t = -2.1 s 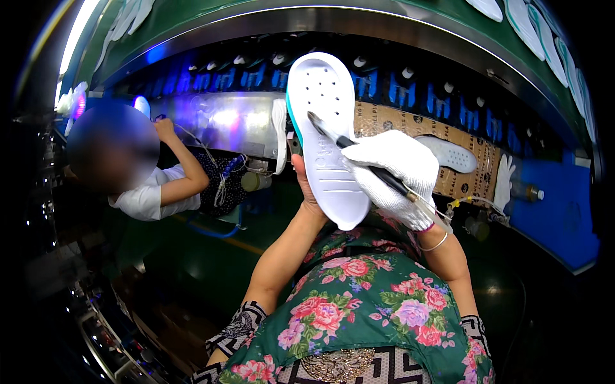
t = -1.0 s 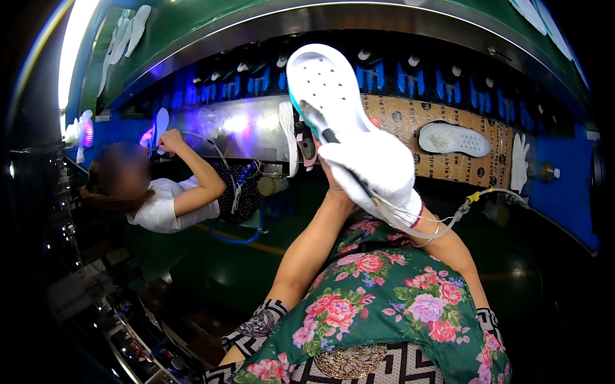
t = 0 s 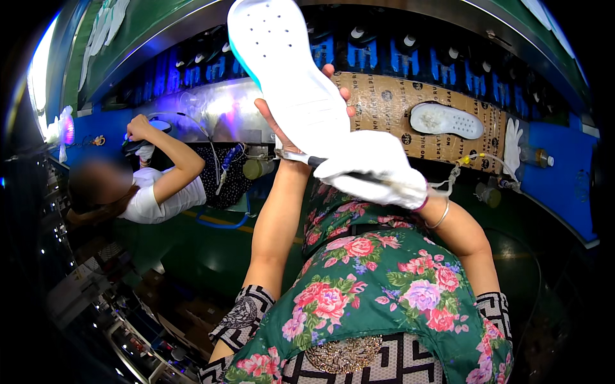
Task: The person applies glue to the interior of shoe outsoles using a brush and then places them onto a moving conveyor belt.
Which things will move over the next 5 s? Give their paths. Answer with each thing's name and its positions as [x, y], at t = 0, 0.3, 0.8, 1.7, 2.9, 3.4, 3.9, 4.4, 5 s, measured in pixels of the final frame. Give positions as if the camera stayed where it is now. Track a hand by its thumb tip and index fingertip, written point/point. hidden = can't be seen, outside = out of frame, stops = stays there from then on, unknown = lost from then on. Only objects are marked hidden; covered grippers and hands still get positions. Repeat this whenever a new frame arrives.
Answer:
black-handled glue brush: [338, 170] [339, 180] [349, 165] [373, 125] [404, 129] [396, 121] [367, 103] [357, 119] [377, 121]
white outsole with teal stripe: [290, 82] [302, 69] [342, 78] [286, 95] outside stops
white outsole with teal stripe: hidden hidden hidden hidden hidden hidden [126, 59] [292, 141] [335, 139]
left hand: [249, 101]/[325, 69] [244, 92]/[322, 59] [250, 82]/[346, 79] [225, 127]/[292, 80] outside [133, 24]/[127, 24] [121, 71]/[115, 71] [262, 81]/[269, 79] [279, 117]/[363, 113]
right hand: [336, 178]/[319, 164] [335, 189]/[325, 185] [344, 176]/[332, 168] [364, 136]/[362, 121] [408, 127]/[407, 119] [402, 120]/[407, 114] [372, 98]/[374, 92] [360, 122]/[361, 114] [366, 133]/[367, 115]

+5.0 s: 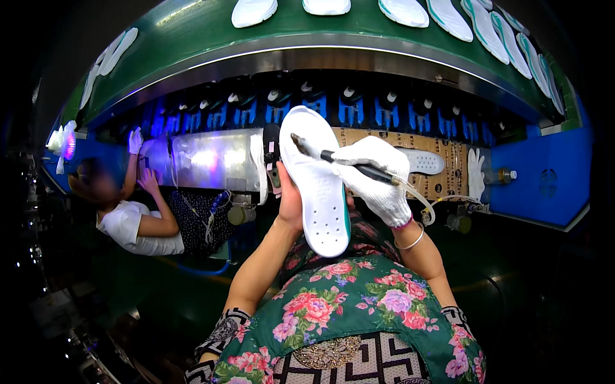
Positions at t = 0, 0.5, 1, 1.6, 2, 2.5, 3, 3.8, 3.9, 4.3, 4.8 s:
black-handled glue brush: [348, 163] [343, 167] [327, 163] [316, 189] [316, 207] [314, 216] [316, 204] [338, 166] [350, 151] [354, 151] [345, 180]
white outsole with teal stripe: [315, 180] [322, 173] [301, 159] [265, 138] [270, 134] [309, 138] [319, 155] [308, 145] [306, 146] [324, 153] [302, 161]
left hand: [270, 162]/[337, 159] [275, 158]/[327, 141] [256, 145]/[303, 124] [227, 141]/[299, 135] [226, 127]/[293, 114] [273, 108]/[328, 123] [332, 123]/[328, 141] [298, 106]/[324, 120] [281, 108]/[318, 113] [308, 150]/[326, 145] [264, 176]/[311, 142]
right hand: [339, 172]/[341, 159] [337, 172]/[333, 161] [325, 172]/[316, 164] [311, 204]/[300, 196] [310, 215]/[298, 209] [315, 229]/[302, 222] [318, 215]/[303, 209] [339, 169]/[334, 159] [351, 150]/[347, 141] [340, 157]/[339, 146] [334, 188]/[329, 169]

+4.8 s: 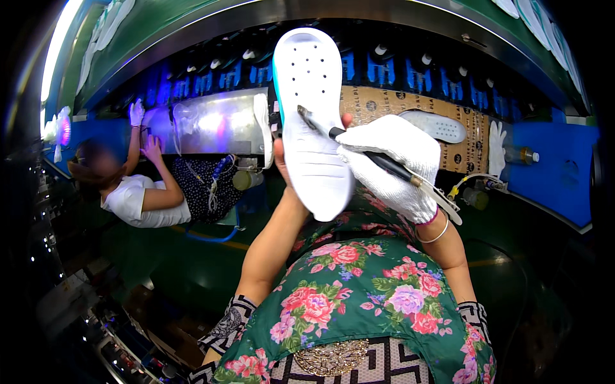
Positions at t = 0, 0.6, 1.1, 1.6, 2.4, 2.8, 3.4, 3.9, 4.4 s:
black-handled glue brush: [363, 151] [330, 153] [343, 137] [329, 162] [353, 147] [350, 154] [336, 185] [388, 111] [396, 121]
white outsole with teal stripe: [311, 125] [321, 119] [313, 117] [301, 108] [304, 80] [312, 78] [344, 84] [330, 103] [250, 118]
left hand: [267, 143]/[322, 102] [295, 142]/[342, 117] [293, 125]/[345, 107] [268, 119]/[331, 94] [255, 89]/[326, 57] [252, 74]/[339, 62] [274, 62]/[354, 72] [297, 89]/[349, 86] [213, 145]/[282, 97]
right hand: [350, 160]/[344, 138] [320, 150]/[307, 130] [326, 155]/[319, 129] [325, 163]/[315, 147] [344, 165]/[337, 148] [340, 169]/[331, 158] [335, 192]/[319, 180] [371, 110]/[371, 98] [395, 126]/[396, 119]

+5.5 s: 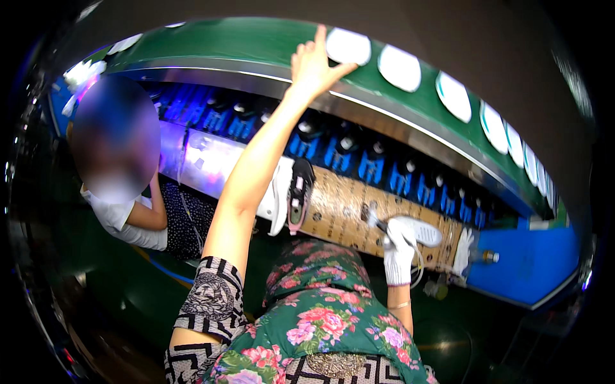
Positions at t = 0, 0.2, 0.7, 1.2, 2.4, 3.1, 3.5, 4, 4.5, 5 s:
black-handled glue brush: [387, 229] [392, 227] [392, 223] [391, 218] [347, 218] [335, 218] [319, 224] [323, 220] [294, 245] [301, 234]
white outsole with teal stripe: hidden hidden hidden [190, 29] [319, 232] [323, 224] [316, 217] [296, 200] [279, 180] [273, 171]
left hand: [352, 64]/[321, 26] [288, 31]/[270, 15] [183, 13]/[174, 11] [175, 29]/[170, 20] [300, 204]/[342, 229] [296, 204]/[339, 211] [288, 195]/[334, 201] [267, 185]/[310, 183] [248, 174]/[303, 190] [242, 159]/[297, 171]
right hand: [393, 227]/[394, 221] [399, 228]/[401, 220] [389, 225]/[395, 220] [397, 217]/[397, 208] [347, 220]/[351, 210] [328, 214]/[326, 204] [319, 224]/[313, 214] [311, 228]/[308, 216] [287, 245]/[281, 238] [291, 240]/[282, 231]

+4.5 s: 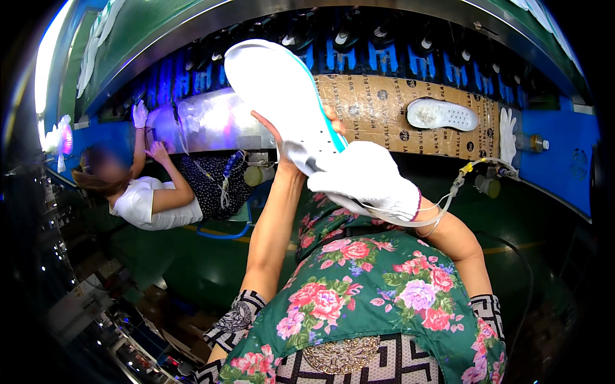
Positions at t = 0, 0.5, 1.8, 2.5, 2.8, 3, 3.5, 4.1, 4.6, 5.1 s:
black-handled glue brush: [336, 182] [340, 165] [334, 185] [354, 144] [369, 102] [367, 110] [352, 140] [339, 140] [344, 120] [323, 145]
white outsole with teal stripe: [286, 106] [275, 98] [334, 121] [326, 103] [328, 101] [319, 105] [306, 122] [331, 119] [318, 108] [300, 95]
left hand: [246, 116]/[321, 106] [232, 102]/[305, 86] [351, 86]/[343, 110] [319, 62]/[342, 79] [302, 86]/[339, 80] [323, 108]/[341, 100] [263, 149]/[303, 95] [301, 137]/[344, 109] [289, 126]/[334, 99] [262, 116]/[315, 80]
right hand: [328, 186]/[317, 180] [330, 177]/[315, 171] [336, 190]/[323, 186] [345, 153]/[343, 140] [360, 108]/[358, 96] [354, 119]/[351, 108] [340, 147]/[329, 132] [326, 134]/[312, 112] [332, 139]/[326, 119] [321, 149]/[311, 137]

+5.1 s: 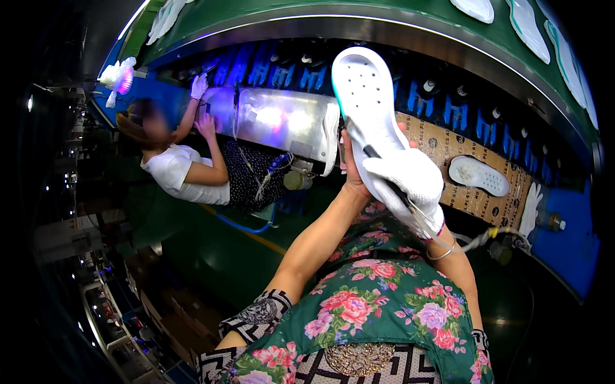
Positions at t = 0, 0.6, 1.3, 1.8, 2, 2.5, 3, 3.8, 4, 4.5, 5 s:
black-handled glue brush: [384, 173] [386, 176] [382, 203] [378, 214] [379, 207] [424, 157] [447, 160] [448, 159] [448, 161] [442, 157] [450, 139]
white outsole with teal stripe: [372, 123] [368, 103] [393, 104] [408, 124] [404, 119] [379, 129] [339, 97] outside stops
white outsole with teal stripe: hidden hidden hidden hidden hidden hidden hidden hidden hidden outside [271, 72]
left hand: [333, 130]/[387, 114] [324, 105]/[386, 94] [333, 95]/[407, 122] [357, 99]/[412, 118] [348, 102]/[407, 116] [351, 115]/[392, 119] [290, 112]/[365, 81] outside outside outside [216, 85]/[217, 77]
right hand: [381, 176]/[377, 163] [384, 183]/[377, 173] [377, 208]/[368, 201] [376, 217]/[370, 210] [374, 214]/[369, 205] [411, 151]/[412, 141] [448, 164]/[450, 155] [453, 153]/[453, 150] [454, 156]/[453, 156] [448, 153]/[449, 150] [457, 137]/[454, 129]

